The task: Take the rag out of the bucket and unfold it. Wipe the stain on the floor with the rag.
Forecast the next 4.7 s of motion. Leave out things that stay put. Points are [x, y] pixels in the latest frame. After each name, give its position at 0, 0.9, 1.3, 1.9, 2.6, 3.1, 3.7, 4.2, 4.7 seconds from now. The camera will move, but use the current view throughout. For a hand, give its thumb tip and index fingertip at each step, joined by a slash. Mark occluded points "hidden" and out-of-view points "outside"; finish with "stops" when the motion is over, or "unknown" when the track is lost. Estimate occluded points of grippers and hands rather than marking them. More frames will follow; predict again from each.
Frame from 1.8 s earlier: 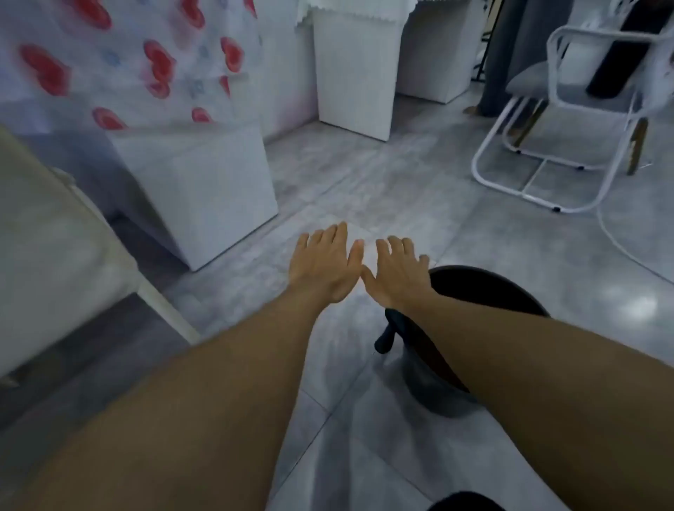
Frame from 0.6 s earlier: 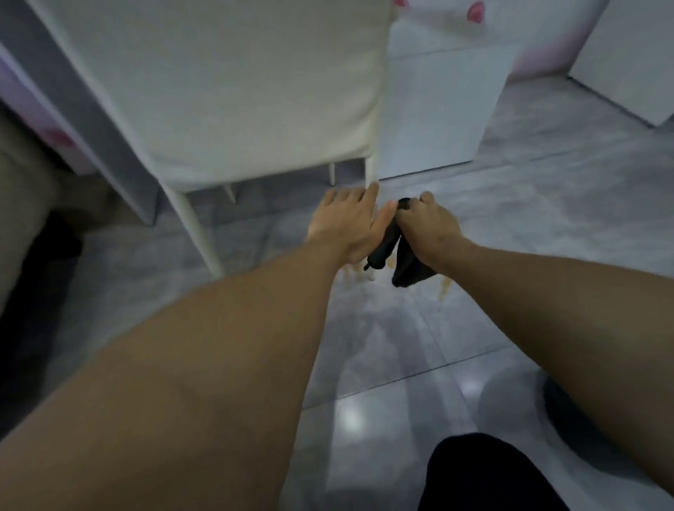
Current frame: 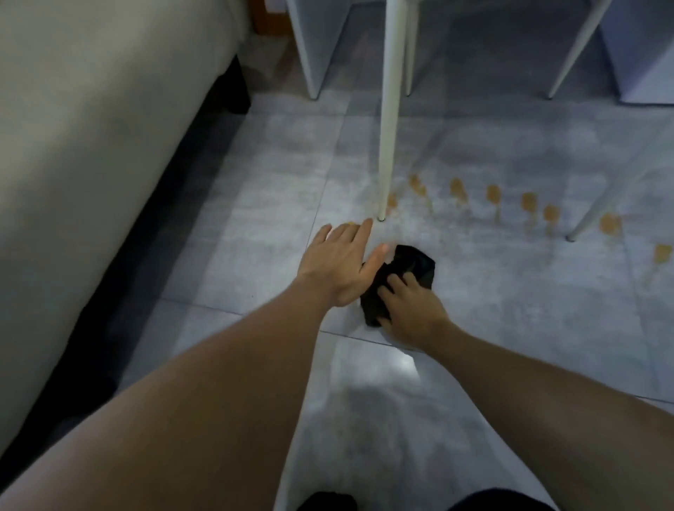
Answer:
dark cleaning rag: [398, 280] [381, 293] [383, 290] [386, 302] [356, 254] [347, 242] [351, 258] [413, 286] [438, 249]
left hand: [381, 246]/[366, 220] [379, 323]/[363, 266] [349, 300]/[363, 281] [328, 296]/[324, 281] [304, 269]/[296, 245] [301, 268]/[292, 246] [305, 265]/[295, 243] [319, 263]/[313, 246] [392, 226]/[372, 207]
right hand: [379, 314]/[385, 293] [376, 297]/[382, 291] [393, 323]/[389, 297] [348, 277]/[391, 255] [324, 241]/[354, 220] [315, 236]/[331, 218] [326, 257]/[336, 237] [386, 280]/[398, 258] [411, 243]/[434, 218]

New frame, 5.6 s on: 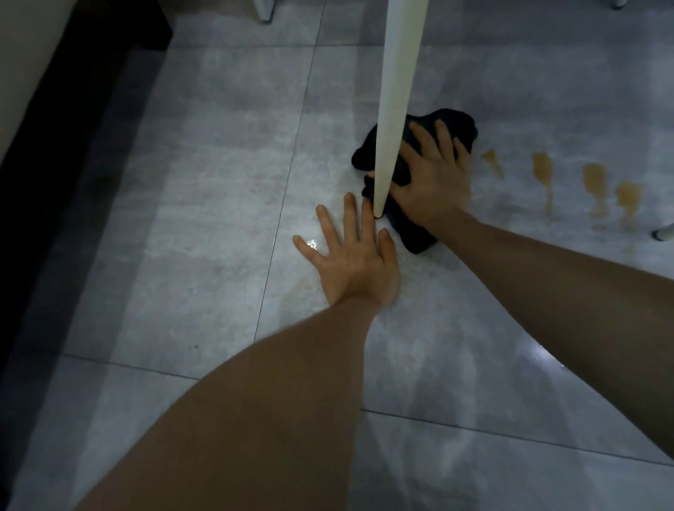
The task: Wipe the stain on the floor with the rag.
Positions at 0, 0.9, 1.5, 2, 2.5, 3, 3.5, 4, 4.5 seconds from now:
dark cleaning rag: [413, 171] [499, 247] [563, 182] [583, 171] [537, 204] [548, 257] [621, 318] outside outside
left hand: [380, 229]/[359, 198] [387, 231]/[363, 206] [475, 223]/[461, 182] [477, 224]/[463, 184] [467, 222]/[462, 181] [479, 246]/[476, 216] [545, 299]/[534, 253] [617, 316]/[604, 263] outside/[673, 263]
right hand: [377, 173]/[397, 141] [463, 243]/[483, 209] [521, 171]/[559, 147] [542, 156]/[573, 135] [501, 197]/[525, 169] [512, 249]/[535, 218] [582, 308]/[609, 277] [651, 339]/outside outside

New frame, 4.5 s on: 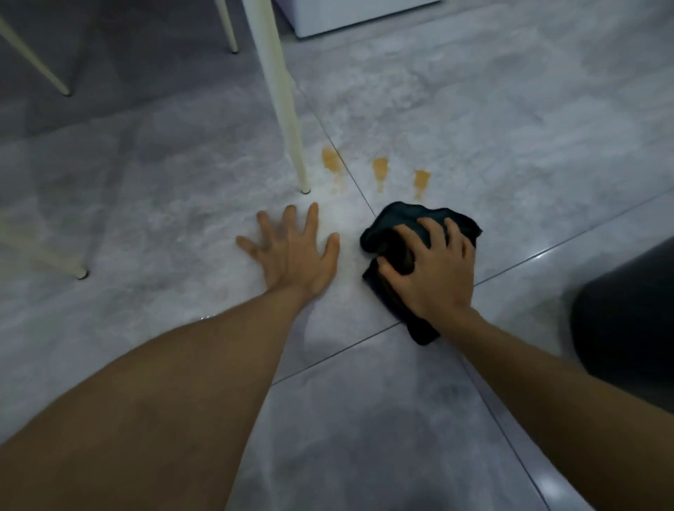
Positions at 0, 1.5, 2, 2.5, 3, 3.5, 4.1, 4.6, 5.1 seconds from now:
dark cleaning rag: [417, 260] [350, 156] [373, 190] [362, 234] [357, 251] [241, 286] [174, 304] [159, 269] [135, 360]
left hand: [334, 233]/[313, 206] [303, 232]/[282, 205] [316, 226]/[289, 198] [298, 236]/[295, 211] [294, 262]/[281, 229] [187, 297]/[173, 264] [107, 346]/[63, 318] [89, 347]/[60, 317] [19, 387]/[35, 354]
right hand: [383, 255]/[404, 228] [312, 147]/[332, 134] [338, 187]/[359, 166] [328, 236]/[346, 209] [321, 254]/[338, 224] [206, 298]/[218, 263] [134, 326]/[147, 285] [123, 289]/[133, 251] [91, 391]/[101, 339]

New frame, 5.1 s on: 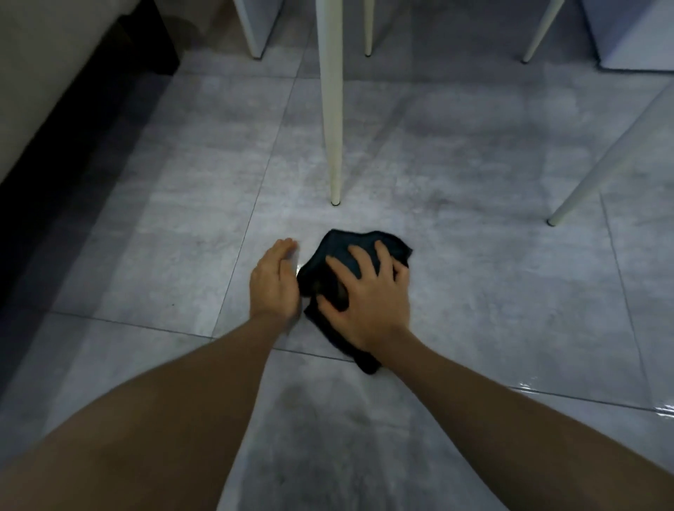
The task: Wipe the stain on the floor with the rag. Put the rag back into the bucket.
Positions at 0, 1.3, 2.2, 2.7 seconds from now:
dark cleaning rag: [353, 289] outside outside outside
left hand: [282, 263]/[293, 245] outside unknown
right hand: [320, 293]/[335, 259] outside unknown

